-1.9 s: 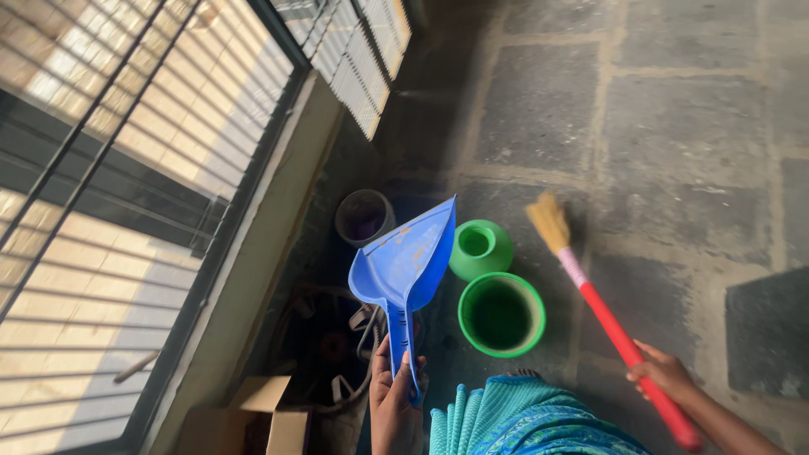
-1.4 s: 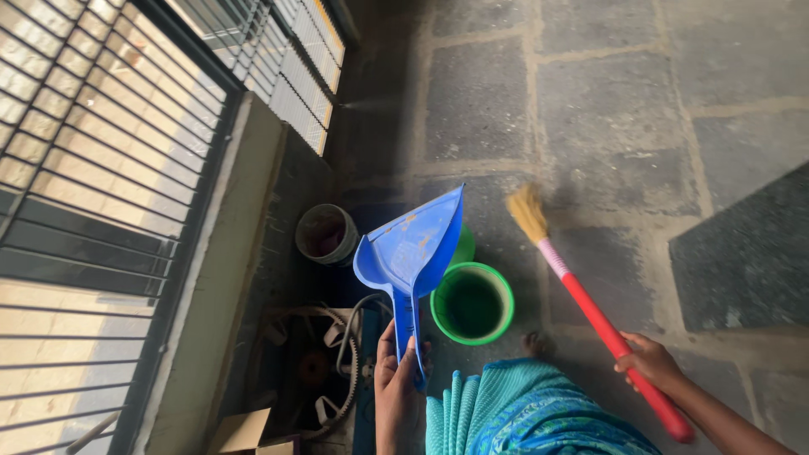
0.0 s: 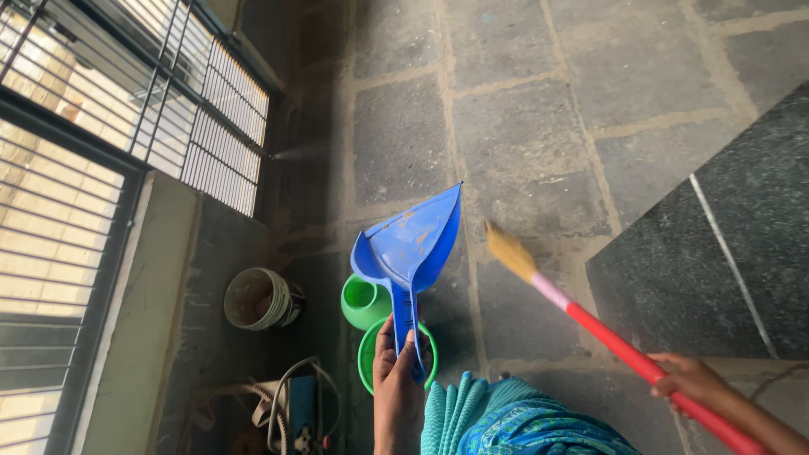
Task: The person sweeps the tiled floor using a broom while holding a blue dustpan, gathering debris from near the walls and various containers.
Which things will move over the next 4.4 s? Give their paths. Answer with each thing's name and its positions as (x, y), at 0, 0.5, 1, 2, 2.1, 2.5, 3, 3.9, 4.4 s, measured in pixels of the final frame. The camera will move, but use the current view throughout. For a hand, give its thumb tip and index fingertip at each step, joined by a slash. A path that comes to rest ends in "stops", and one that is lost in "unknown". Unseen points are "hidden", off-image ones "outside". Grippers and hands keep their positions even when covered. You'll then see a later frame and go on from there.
blue plastic dustpan: (406, 255) (432, 247) (427, 230) (360, 217) (350, 220) (349, 230) (363, 221) (375, 223) (364, 233)
red-handled straw broom: (604, 334) (624, 334) (589, 334) (546, 283) (554, 292) (511, 292) (519, 292) (529, 278) (547, 271)
left hand: (411, 333)/(405, 311) (434, 328)/(426, 300) (423, 303)/(418, 279) (359, 282)/(357, 265) (350, 286)/(347, 267) (355, 293)/(349, 277) (375, 284)/(366, 268) (394, 288)/(381, 275) (387, 296)/(373, 283)
right hand: (648, 384)/(643, 353) (658, 405)/(661, 371) (605, 372)/(603, 356) (565, 331)/(562, 322) (572, 338)/(570, 326) (525, 317)/(527, 315) (566, 337)/(558, 316) (582, 325)/(574, 316) (582, 294)/(581, 297)

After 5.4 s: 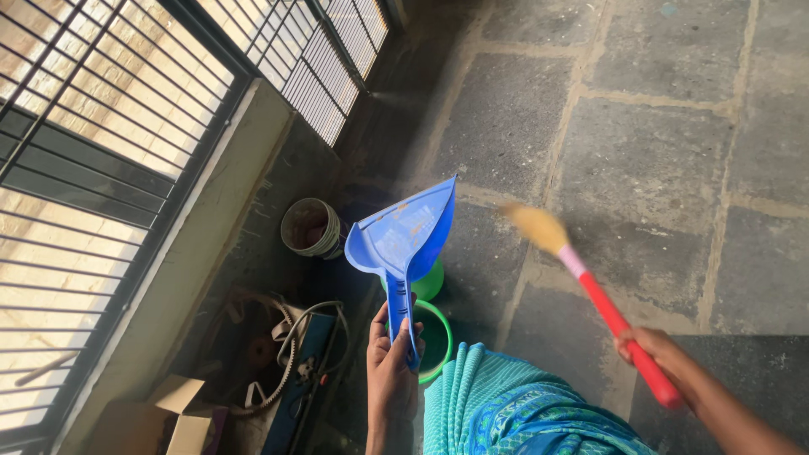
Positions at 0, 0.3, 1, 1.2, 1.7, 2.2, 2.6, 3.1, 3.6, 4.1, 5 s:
blue plastic dustpan: (399, 249) (395, 252) (348, 235) (347, 222) (330, 224) (344, 224) (330, 203) (320, 201) (330, 201) stops
red-handled straw broom: (597, 294) (578, 260) (556, 269) (537, 263) (491, 269) (505, 238) (464, 255) (526, 206) (493, 250) (540, 197) (521, 207)
left hand: (405, 323)/(395, 302) (403, 327)/(391, 307) (354, 302)/(350, 283) (352, 294)/(346, 274) (330, 291)/(319, 267) (300, 290)/(331, 271) (322, 267)/(346, 247) (320, 268)/(340, 263) (330, 258)/(356, 252) stops
right hand: (610, 337)/(611, 336) (577, 315)/(579, 304) (565, 309)/(565, 311) (535, 309)/(538, 300) (505, 296)/(508, 298) (513, 281)/(515, 270) (483, 275)/(485, 277) (530, 243)/(531, 237) (527, 273)/(527, 273) (541, 235)/(546, 228) (530, 239)/(530, 234)

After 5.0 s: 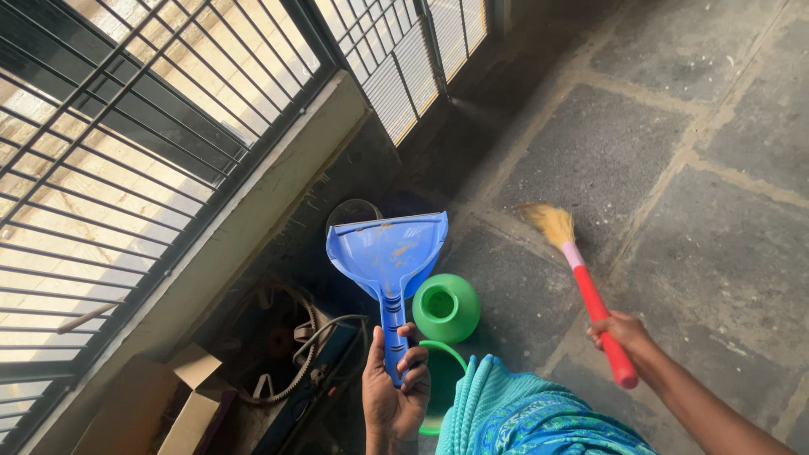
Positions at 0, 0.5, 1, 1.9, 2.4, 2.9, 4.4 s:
blue plastic dustpan: (388, 268) (374, 253) (339, 246) (367, 210) (385, 155) (381, 163) (366, 158)
red-handled straw broom: (588, 289) (491, 307) (553, 269) (557, 250) (503, 267) (577, 237) (497, 241)
left hand: (374, 331)/(403, 331) (356, 311)/(383, 312) (326, 304)/(353, 303) (352, 258)/(379, 261) (371, 202)/(396, 197) (367, 216)/(394, 213) (352, 211)/(378, 209)
right hand: (588, 329)/(589, 321) (521, 339)/(517, 321) (549, 305)/(552, 298) (557, 280)/(556, 279) (529, 297)/(531, 280) (587, 265)/(586, 267) (521, 275)/(516, 257)

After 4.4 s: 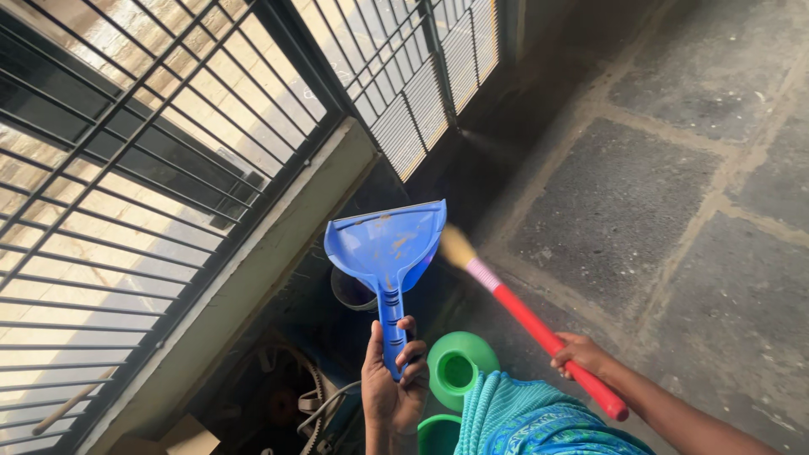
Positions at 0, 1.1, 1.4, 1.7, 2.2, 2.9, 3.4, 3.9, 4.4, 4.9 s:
blue plastic dustpan: (387, 260) (375, 247) (391, 228) (407, 219) (432, 200) (407, 221) (391, 216) (375, 219) (389, 192) (423, 174)
red-handled straw broom: (523, 313) (501, 301) (544, 287) (581, 250) (530, 285) (559, 250) (528, 286) (540, 248) (491, 277) (587, 236)
left hand: (370, 325)/(401, 324) (364, 312)/(393, 309) (378, 300)/(409, 297) (397, 288)/(427, 285) (419, 267)/(450, 263) (401, 287)/(428, 278) (383, 281)/(413, 275) (368, 283)/(394, 277) (374, 253)/(400, 249) (401, 230)/(427, 229)
right hand: (552, 358)/(544, 331) (528, 335)/(518, 317) (569, 315)/(564, 311) (589, 279)/(592, 284) (568, 312)/(554, 294) (576, 287)/(573, 279) (552, 303)/(550, 305) (553, 288)/(551, 280) (514, 297)/(508, 290) (586, 271)/(588, 266)

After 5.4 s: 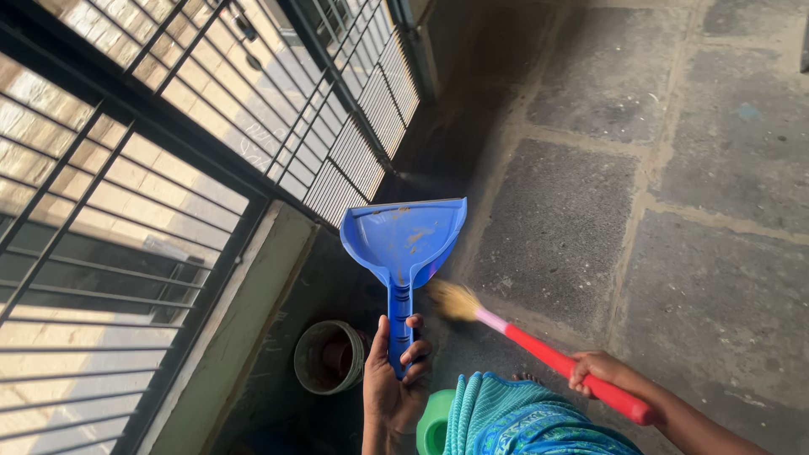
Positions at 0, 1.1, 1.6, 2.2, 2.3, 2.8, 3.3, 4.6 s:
blue plastic dustpan: (402, 255) (447, 234) (453, 232) (407, 235) (395, 233) (350, 224) (336, 219) (376, 201)
red-handled straw broom: (536, 346) (636, 369) (649, 303) (603, 301) (591, 291) (467, 327) (521, 277) (510, 265)
left hand: (380, 320)/(409, 321) (420, 296)/(445, 295) (426, 291)/(453, 295) (383, 295)/(413, 295) (373, 295)/(401, 295) (330, 280)/(356, 278) (316, 273)/(341, 274) (355, 253)/(382, 254)
right hand: (572, 375)/(561, 357) (686, 413)/(670, 412) (660, 367)/(662, 342) (615, 348)/(612, 335) (601, 343)/(603, 329) (498, 355)/(493, 329) (533, 318)/(536, 309) (534, 314)/(527, 292)

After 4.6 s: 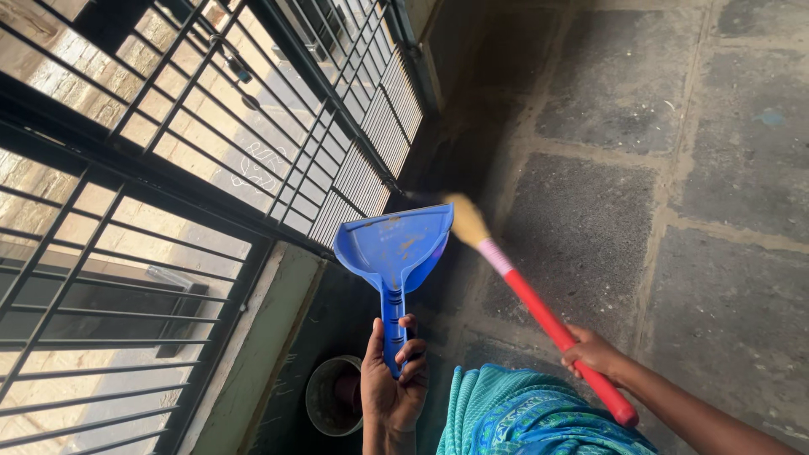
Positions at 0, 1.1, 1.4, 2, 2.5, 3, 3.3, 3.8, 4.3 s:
blue plastic dustpan: (393, 262) (356, 255) (336, 253) (336, 250) (331, 239) (329, 241) (341, 232) (347, 223) (374, 202)
red-handled straw broom: (533, 302) (494, 331) (467, 344) (517, 301) (475, 331) (506, 292) (454, 323) (542, 262) (541, 309)
left hand: (373, 322)/(403, 322) (331, 313)/(360, 314) (313, 312)/(341, 310) (313, 303)/(339, 303) (305, 292)/(330, 293) (306, 291)/(330, 292) (317, 281)/(341, 282) (325, 274)/(352, 275) (348, 251)/(375, 254)
right hand: (563, 359)/(553, 332) (522, 370)/(512, 341) (497, 376)/(491, 357) (535, 354)/(535, 325) (502, 364)/(496, 350) (520, 342)/(521, 314) (479, 349)/(473, 333) (549, 299)/(548, 289) (561, 350)/(562, 324)

